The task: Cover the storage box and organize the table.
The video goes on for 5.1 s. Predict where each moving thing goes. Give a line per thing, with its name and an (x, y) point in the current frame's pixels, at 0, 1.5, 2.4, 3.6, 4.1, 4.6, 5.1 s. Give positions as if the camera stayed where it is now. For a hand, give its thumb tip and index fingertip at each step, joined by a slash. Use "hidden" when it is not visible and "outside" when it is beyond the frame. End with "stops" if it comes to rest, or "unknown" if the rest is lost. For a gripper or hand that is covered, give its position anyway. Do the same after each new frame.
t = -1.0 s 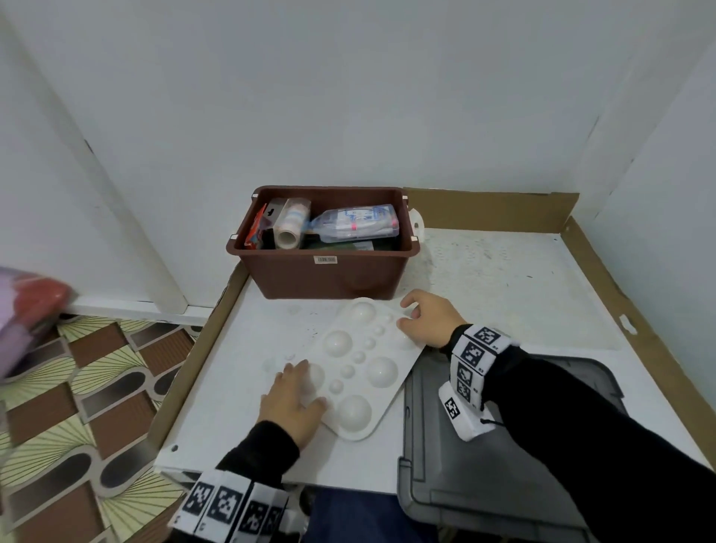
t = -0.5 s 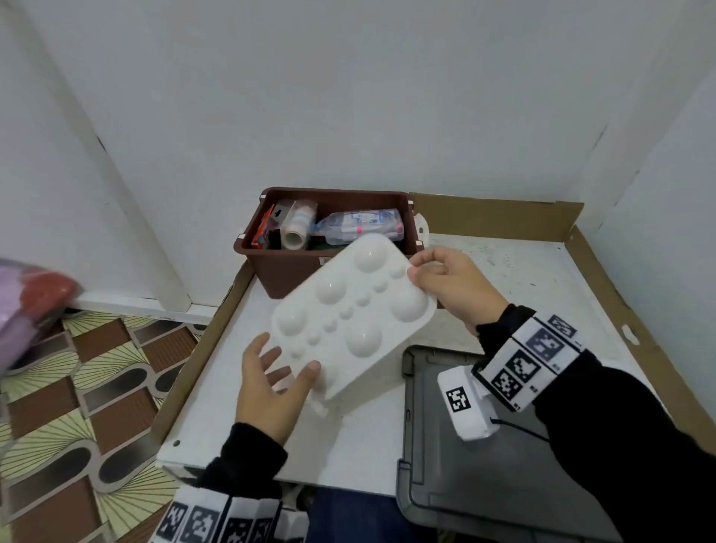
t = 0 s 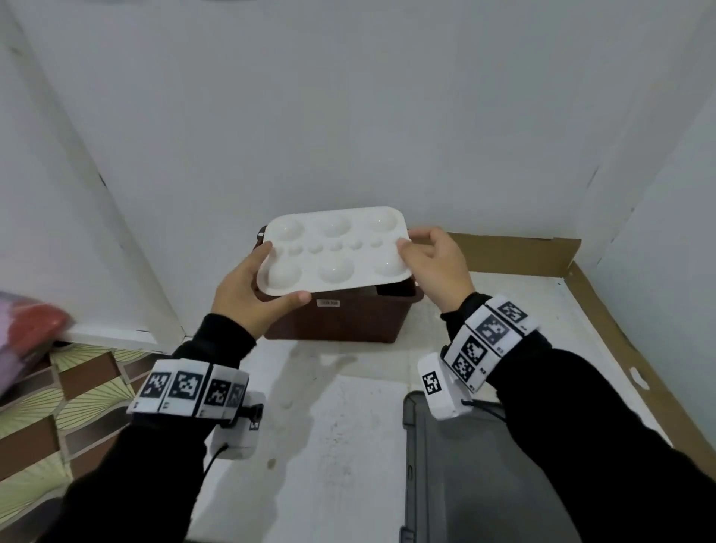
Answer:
white plastic paint palette: (333, 250) (350, 260) (350, 260) (350, 260) hidden hidden hidden
gray plastic box lid: (492, 481) (492, 481) (550, 534) (461, 310) (318, 234) (325, 252) (329, 258)
left hand: (308, 293)/(270, 243) (305, 295)/(296, 260) (386, 479)/(417, 477) (324, 334)/(322, 294) (224, 259)/(219, 239) (242, 263)/(241, 251) (241, 265)/(248, 257)
right hand: (399, 236)/(405, 233) (449, 316)/(445, 298) outside (586, 335)/(573, 324) (405, 247)/(407, 223) (406, 263)/(412, 249) (413, 274)/(414, 254)

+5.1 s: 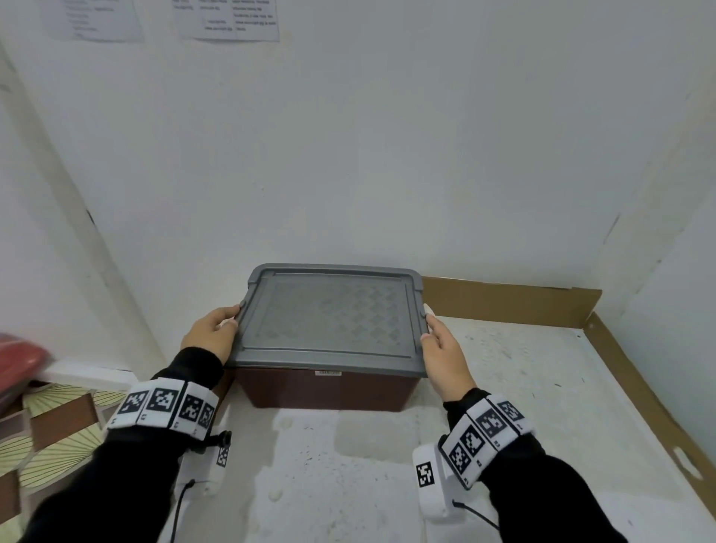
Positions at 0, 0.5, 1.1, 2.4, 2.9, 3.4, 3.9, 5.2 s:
gray plastic box lid: (331, 316) (332, 310) (331, 315) (331, 316) (330, 315) (332, 316) (332, 317) (442, 299)
brown plastic storage box: (329, 385) (329, 385) (329, 385) (329, 385) (329, 385) (329, 385) (329, 385) (498, 313)
left hand: (231, 321)/(239, 309) (232, 314)/(238, 301) (235, 325)/(239, 308) (235, 325)/(228, 319) (231, 325)/(235, 309) (235, 313)/(239, 304) (241, 316)/(238, 322) (356, 298)/(367, 297)
right hand: (425, 334)/(424, 309) (421, 325)/(423, 302) (425, 330)/(421, 305) (419, 319)/(420, 308) (420, 316)/(422, 302) (420, 315)/(423, 302) (421, 315)/(424, 302) (531, 308)/(527, 294)

